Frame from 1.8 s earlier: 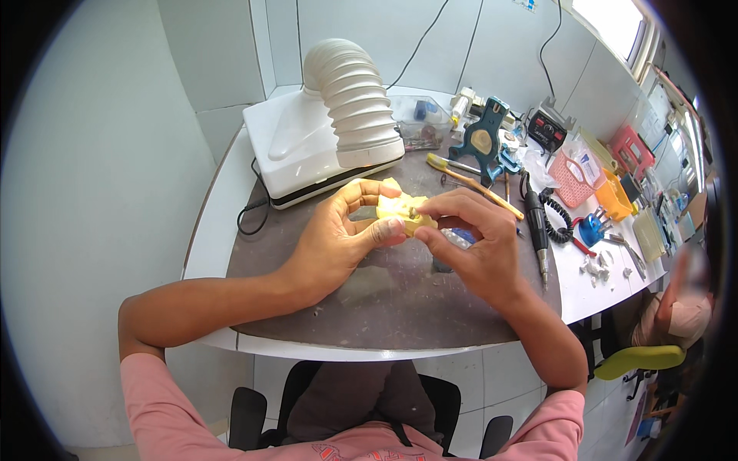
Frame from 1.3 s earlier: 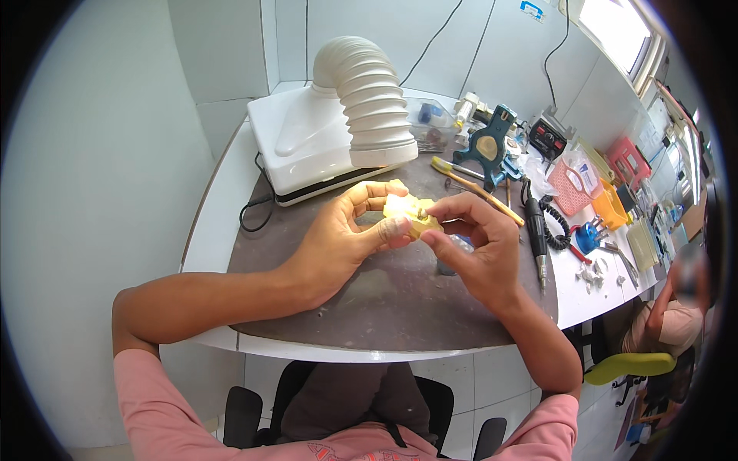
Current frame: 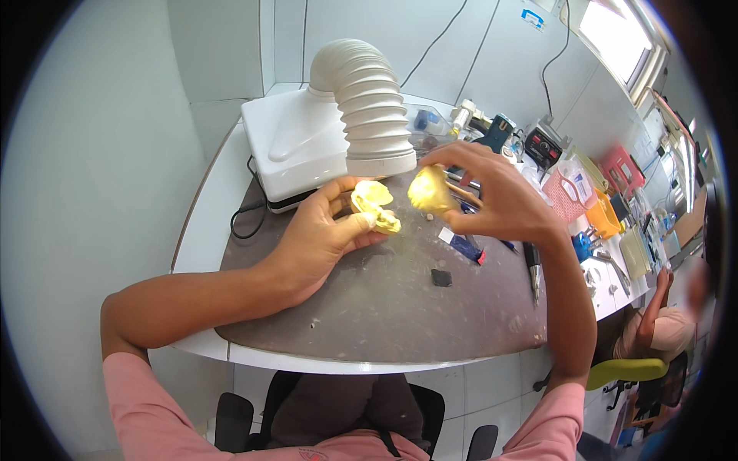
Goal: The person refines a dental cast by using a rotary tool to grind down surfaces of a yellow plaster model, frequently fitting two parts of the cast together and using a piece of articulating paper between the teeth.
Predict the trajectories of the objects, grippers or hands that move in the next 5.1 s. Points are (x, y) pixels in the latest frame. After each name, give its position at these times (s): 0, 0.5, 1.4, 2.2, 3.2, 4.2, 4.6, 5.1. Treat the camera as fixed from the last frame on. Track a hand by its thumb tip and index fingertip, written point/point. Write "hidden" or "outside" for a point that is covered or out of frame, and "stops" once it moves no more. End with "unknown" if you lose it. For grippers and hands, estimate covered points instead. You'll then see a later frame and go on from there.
yellow plaster lower-jaw cast: (375, 206) (392, 226) (390, 223) (397, 216) (406, 217) (395, 225) (393, 227) (402, 235)
yellow plaster upper-jaw cast: (431, 191) (421, 216) (416, 218) (425, 219) (434, 223) (418, 217) stops
left hand: (375, 215)/(376, 185) (400, 237)/(399, 195) (395, 232)/(394, 193) (394, 236)/(391, 187) (397, 249)/(401, 200) (395, 237)/(394, 192) (392, 235)/(391, 196) (398, 238)/(387, 212)
right hand: (450, 219)/(429, 172) (425, 245)/(432, 192) (416, 245)/(428, 189) (418, 264)/(438, 185) (434, 248)/(447, 216) (425, 261)/(435, 194) (423, 257)/(432, 195) (414, 261)/(430, 192)

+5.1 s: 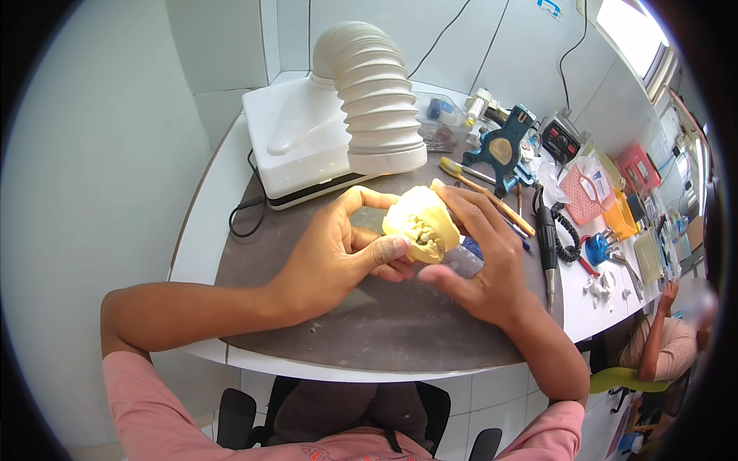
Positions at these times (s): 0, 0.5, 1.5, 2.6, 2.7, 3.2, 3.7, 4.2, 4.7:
yellow plaster lower-jaw cast: (412, 236) (417, 243) (391, 245) (389, 242) (389, 240) (390, 242) (397, 240) (402, 244) (397, 236)
yellow plaster upper-jaw cast: (427, 216) (434, 219) (404, 226) (400, 224) (399, 222) (400, 225) (405, 223) (413, 226) (406, 217)
thin metal hand instrument: hidden hidden (474, 197) (507, 223) (512, 221) (633, 275) (631, 274) (629, 270) hidden
left hand: (406, 240)/(396, 210) (406, 257)/(400, 209) (382, 259)/(409, 211) (384, 268)/(406, 214) (382, 267)/(404, 214) (382, 264)/(405, 215) (387, 260)/(416, 211) (393, 261)/(422, 212) (393, 251)/(416, 206)
right hand: (423, 265)/(443, 189) (421, 266)/(452, 199) (485, 219)/(492, 213) (525, 235)/(525, 232) (529, 231)/(532, 226) (640, 277)/(642, 280) (628, 285)/(633, 287) (631, 287)/(635, 282) (488, 251)/(500, 247)

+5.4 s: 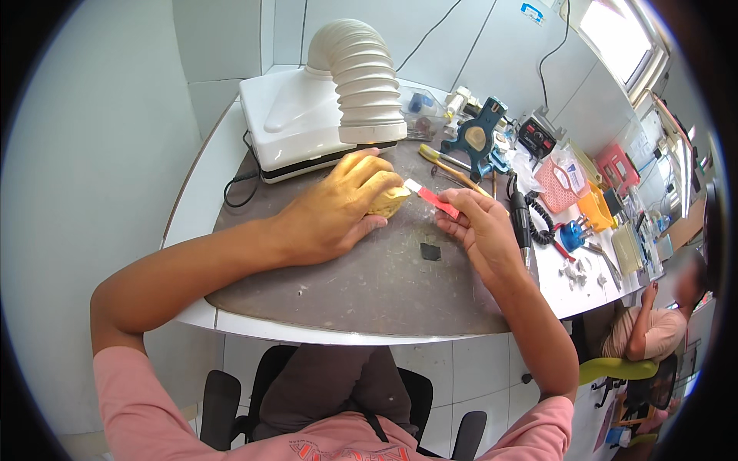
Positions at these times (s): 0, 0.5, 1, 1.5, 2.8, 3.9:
blue and red articulating paper strip: (432, 198) (414, 204) (444, 201) (418, 194) (402, 217) (408, 218)
left hand: (380, 218)/(401, 184) (376, 211)/(395, 180) (374, 208)/(391, 182) (376, 218)/(397, 183) (376, 208)/(389, 180) (374, 223)/(377, 164)
right hand: (443, 198)/(439, 199) (427, 210)/(424, 203) (432, 205)/(433, 204) (431, 198)/(425, 202) (416, 213)/(406, 211) (410, 198)/(398, 169)

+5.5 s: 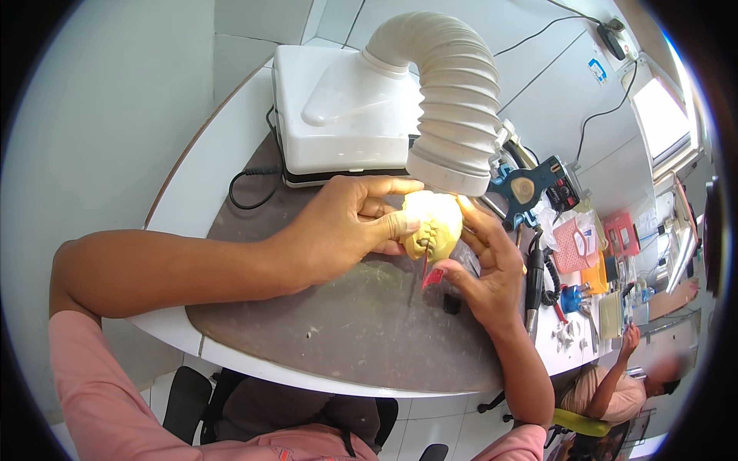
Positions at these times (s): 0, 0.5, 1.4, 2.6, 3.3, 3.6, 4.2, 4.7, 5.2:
yellow plaster lower-jaw cast: (416, 228) (411, 226) (409, 234) (429, 236) (417, 236) (410, 240) (409, 245) (414, 218) (417, 213)
yellow plaster upper-jaw cast: (443, 224) (439, 217) (436, 227) (454, 241) (445, 234) (439, 237) (438, 240) (472, 220) (506, 236)
blue and red articulating paper strip: (429, 271) (435, 255) (432, 264) (428, 281) (438, 288) (436, 281) (435, 281) (467, 267) (478, 268)
left hand: (422, 223)/(421, 203) (417, 233)/(418, 205) (415, 238)/(417, 206) (425, 252)/(432, 213) (423, 242)/(429, 208) (418, 248)/(420, 208) (417, 246)/(420, 213) (417, 233)/(418, 197) (416, 221)/(419, 181)
right hand: (431, 268)/(457, 204) (431, 258)/(453, 197) (432, 267)/(452, 207) (438, 270)/(477, 225) (435, 278)/(462, 213) (431, 281)/(450, 215) (431, 281)/(450, 214) (478, 254)/(503, 189) (509, 252)/(524, 197)

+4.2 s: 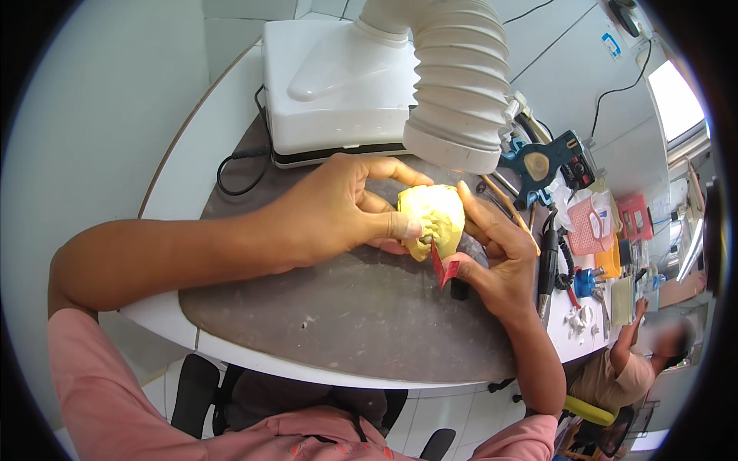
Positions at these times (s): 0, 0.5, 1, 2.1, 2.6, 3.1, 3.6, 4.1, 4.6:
yellow plaster lower-jaw cast: (413, 225) (418, 196) (422, 190) (429, 222) (428, 226) (426, 224) (431, 205) (431, 218) (427, 223)
yellow plaster upper-jaw cast: (445, 219) (482, 198) (519, 216) (463, 222) (462, 224) (461, 223) (508, 209) (480, 220) (465, 224)
blue and red articulating paper strip: (442, 265) (477, 250) (488, 254) stops
left hand: (421, 227)/(426, 189) (421, 213)/(423, 172) (419, 199)/(423, 155) (433, 218)/(436, 179) (432, 226)/(435, 186) (431, 229)/(435, 185) (423, 212)/(426, 164) (430, 227)/(435, 181) (428, 232)/(433, 182)
right hand: (438, 264)/(458, 190) (488, 236)/(516, 164) (523, 233)/(539, 173) (448, 260)/(480, 189) (443, 269)/(475, 192) (439, 268)/(480, 188) (494, 245)/(530, 177) (463, 263)/(504, 188) (444, 268)/(489, 194)

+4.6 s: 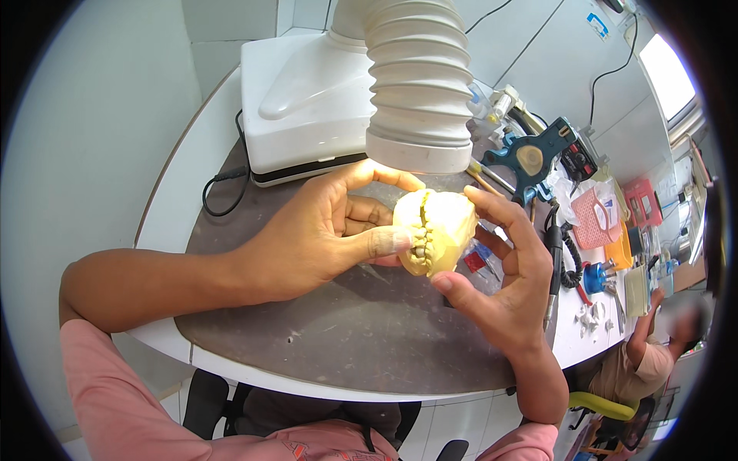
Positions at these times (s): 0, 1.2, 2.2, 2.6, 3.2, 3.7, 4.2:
yellow plaster lower-jaw cast: (409, 232) (412, 237) (409, 236) (406, 261) (418, 254) stops
yellow plaster upper-jaw cast: (450, 229) (450, 234) (447, 233) (429, 225) (440, 234) (443, 233) (446, 234)
left hand: (408, 241)/(415, 188) (412, 236)/(416, 192) (412, 240)/(413, 195) (415, 232)/(421, 212) (398, 207)/(410, 215) (408, 241)/(401, 227) (408, 242)/(403, 228)
right hand: (429, 277)/(474, 195) (426, 288)/(464, 199) (423, 289)/(462, 199) (410, 293)/(455, 199) (433, 285)/(452, 220) (463, 258)/(450, 216) (466, 260)/(453, 217)

